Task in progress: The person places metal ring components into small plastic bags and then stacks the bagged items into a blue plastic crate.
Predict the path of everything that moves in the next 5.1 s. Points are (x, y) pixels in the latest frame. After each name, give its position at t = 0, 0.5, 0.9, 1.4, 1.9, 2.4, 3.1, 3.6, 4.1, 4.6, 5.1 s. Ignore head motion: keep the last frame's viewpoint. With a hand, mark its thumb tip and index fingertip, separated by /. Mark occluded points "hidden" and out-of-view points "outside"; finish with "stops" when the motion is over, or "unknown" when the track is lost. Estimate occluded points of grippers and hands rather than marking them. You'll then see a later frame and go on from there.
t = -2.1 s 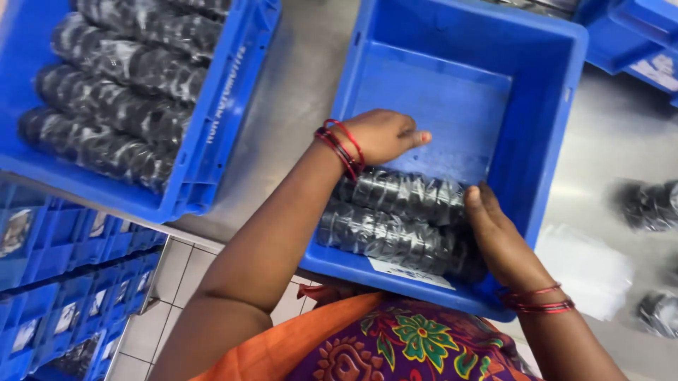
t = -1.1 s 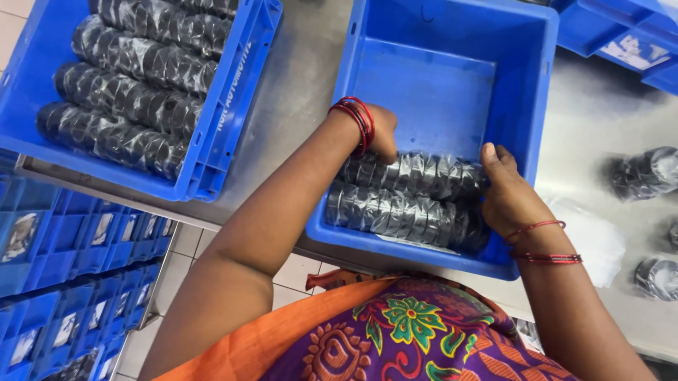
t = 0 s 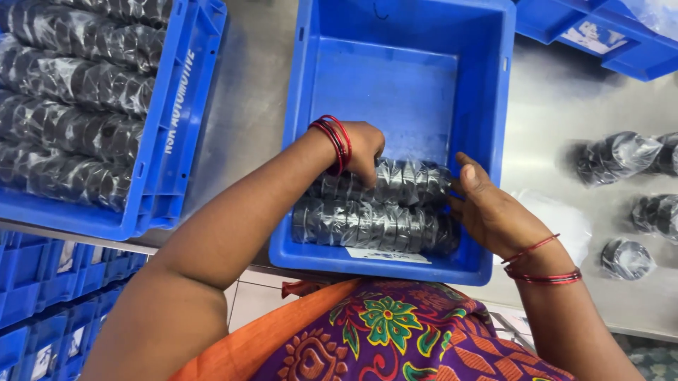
row of bagged rings: (383, 181) (381, 181) (384, 183) (350, 180) (363, 183) (374, 169) (383, 190) stops
short stack of bagged rings: (630, 151) (630, 151) (630, 151) (613, 150) (580, 130) (482, 170) hidden hidden hidden hidden hidden
stack of bagged rings: (659, 214) (659, 214) (659, 214) (659, 214) (659, 214) (659, 214) (632, 192) (639, 202) (529, 144) (355, 144) (337, 132)
stack of bagged rings: hidden hidden hidden outside outside outside outside (664, 215) (596, 149) (387, 143) (357, 140)
left hand: (365, 186)/(362, 165) (363, 187)/(368, 158) (400, 191)/(404, 156) (414, 211)/(421, 170) (422, 217)/(431, 178) (440, 189)/(439, 168) (625, 221)/(644, 206) (610, 222)/(637, 194) (534, 150)/(513, 101) (353, 100)/(350, 110) (357, 141)/(343, 119)
right hand: (475, 167)/(457, 159) (478, 158)/(452, 153) (477, 157)/(454, 154) (587, 144)/(644, 119) (538, 160)/(582, 104) (458, 218)/(458, 143) outside/(673, 211) (648, 231)/(644, 197) (558, 157)/(554, 107) (415, 88)/(382, 104) (380, 86)/(384, 92)

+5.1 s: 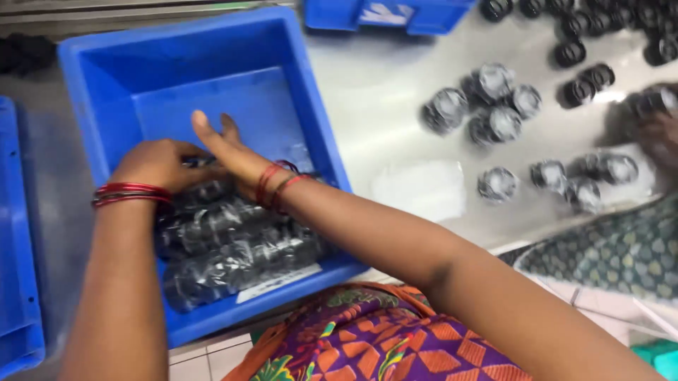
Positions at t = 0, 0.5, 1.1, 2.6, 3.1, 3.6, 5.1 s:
stack of bagged rings: (185, 180) (176, 189) (163, 201) (163, 201) (163, 201) (163, 201) hidden
stack of bagged rings: (215, 178) (204, 181) (192, 185) hidden hidden hidden hidden
stack of bagged rings: (490, 85) (490, 85) (472, 90) (261, 182) (239, 181) hidden hidden
stack of bagged rings: (522, 103) (501, 116) (505, 102) (289, 172) (286, 169) hidden hidden
short stack of bagged rings: (446, 109) (446, 109) (446, 109) (446, 109) (446, 121) (318, 161) hidden
stack of bagged rings: (497, 125) (497, 125) (497, 125) (497, 125) (497, 125) (497, 125) (527, 135)
left hand: (220, 177)/(202, 160) (260, 110)/(247, 84) (470, 106)/(472, 77) (304, 199)/(303, 154) (306, 191)/(295, 150) (317, 197)/(310, 165) (488, 164)/(502, 126)
right hand: (205, 122)/(231, 121) (503, 144)/(492, 95) (494, 111)/(505, 85) (289, 132)/(306, 138) (436, 139)/(446, 103) (336, 181)/(310, 142) (506, 164)/(571, 116)

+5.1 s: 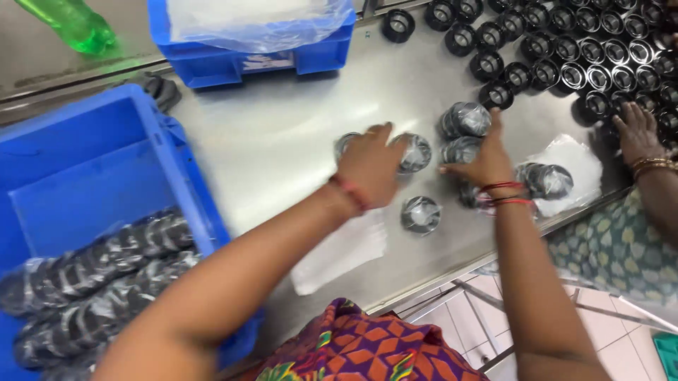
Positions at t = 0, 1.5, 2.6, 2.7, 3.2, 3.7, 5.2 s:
stack of bagged rings: (408, 153) (72, 225) hidden hidden hidden (18, 258) (18, 258)
stack of bagged rings: (462, 155) (115, 208) hidden hidden hidden (70, 234) (70, 234)
stack of bagged rings: (465, 121) (465, 121) (465, 121) (465, 121) (454, 132) (320, 177) (75, 239)
stack of bagged rings: hidden hidden (512, 177) (505, 178) (481, 166) (378, 170) (161, 204)
bagged ring: (350, 148) (350, 148) (350, 148) (350, 148) (350, 148) hidden (342, 177)
left hand: (396, 181)/(404, 138) (114, 176)/(127, 178) (149, 114)/(148, 101) (250, 112)/(256, 89) (457, 144)/(470, 124) (355, 171)/(336, 138) (172, 230)/(165, 184)
right hand: (444, 168)/(501, 108) (122, 143)/(141, 147) (535, 192)/(495, 170) (527, 192)/(491, 175) (481, 180)/(472, 155) (361, 201)/(360, 124) (330, 171)/(356, 121)

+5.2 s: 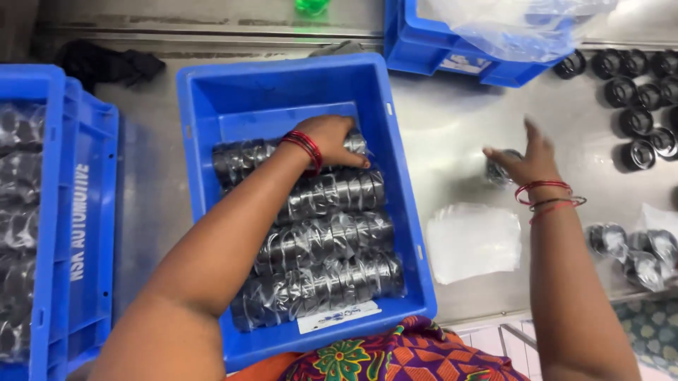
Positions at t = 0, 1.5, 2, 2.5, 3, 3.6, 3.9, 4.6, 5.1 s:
bagged ring: (504, 166) (370, 135) hidden hidden hidden hidden hidden hidden hidden
bagged ring: (558, 224) (558, 224) (534, 223) (501, 211) (440, 140) (441, 154) stops
bagged ring: (644, 270) (644, 270) (600, 245) (566, 210) (485, 136) hidden hidden hidden hidden
bagged ring: (607, 239) (607, 239) (607, 239) (554, 213) (470, 139) hidden hidden hidden hidden
left hand: (363, 169)/(351, 132) (359, 154)/(347, 114) (513, 236)/(523, 208) (497, 228)/(495, 193) (438, 166)/(426, 109) (541, 159)/(553, 128) (588, 93)/(585, 59) (677, 88)/(648, 72) outside/(660, 90)
right hand: (482, 160)/(514, 125) (518, 265)/(519, 248) (564, 249)/(593, 231) (522, 225)/(529, 195) (452, 155)/(454, 122) (606, 80)/(631, 67) (580, 88)/(594, 73) outside (668, 80)/(670, 82)

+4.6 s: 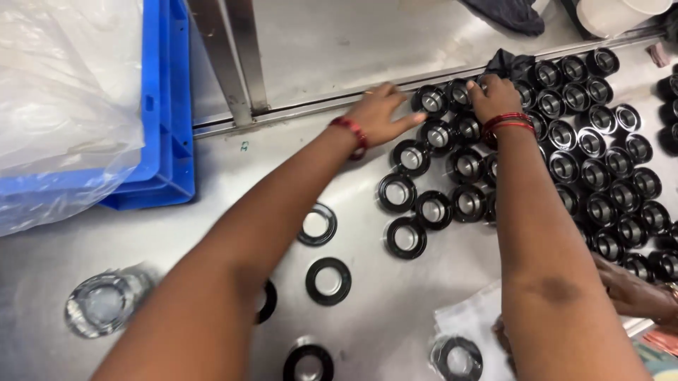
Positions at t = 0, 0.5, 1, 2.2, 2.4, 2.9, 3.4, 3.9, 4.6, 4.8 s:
black metal ring: hidden hidden hidden hidden hidden (123, 369) (78, 375) stops
left hand: (420, 117)/(403, 95) (451, 84)/(437, 108) (405, 150)/(391, 167) (469, 200)/(438, 205) (456, 214)/(423, 214) (204, 309)/(200, 279) outside/(146, 354) outside/(191, 356) (156, 305)/(186, 313) (161, 326)/(189, 333)
right hand: (468, 86)/(482, 78) (450, 91)/(462, 90) (394, 168)/(410, 161) (418, 230)/(448, 215) (400, 241)/(430, 223) (341, 317)/(351, 300) outside/(176, 347) (256, 368)/(246, 344) (197, 328)/(210, 330) (225, 320)/(220, 326)

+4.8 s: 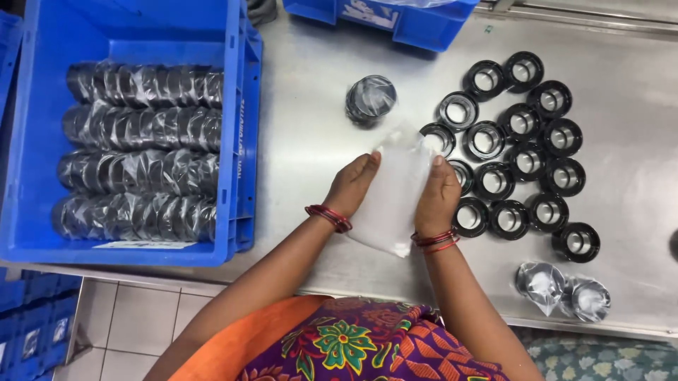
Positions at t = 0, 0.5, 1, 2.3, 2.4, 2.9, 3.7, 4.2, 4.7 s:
stack of small plastic bags: (394, 190) (382, 237) (384, 238) (383, 220) (386, 224) (335, 192) (312, 186) stops
small clear plastic bag: hidden hidden hidden hidden hidden hidden hidden (371, 218) (389, 209)
black metal ring: (469, 216) (469, 216) (469, 216) (469, 216) (469, 216) (456, 211) (449, 204) (416, 231) (428, 228)
left hand: (376, 154)/(375, 175) (375, 250)/(376, 224) (379, 197)/(367, 201) (392, 223)/(389, 192) (384, 244)/(386, 217) (332, 218)/(343, 193) (383, 224)/(382, 215) (378, 208)/(377, 204) (399, 206)/(400, 201)
right hand: (440, 162)/(420, 171) (442, 218)/(426, 199) (396, 207)/(397, 207) (429, 185)/(411, 195) (432, 188)/(410, 196) (470, 199)/(469, 197) (433, 203)/(447, 178) (418, 247)/(426, 209) (415, 236)/(414, 201)

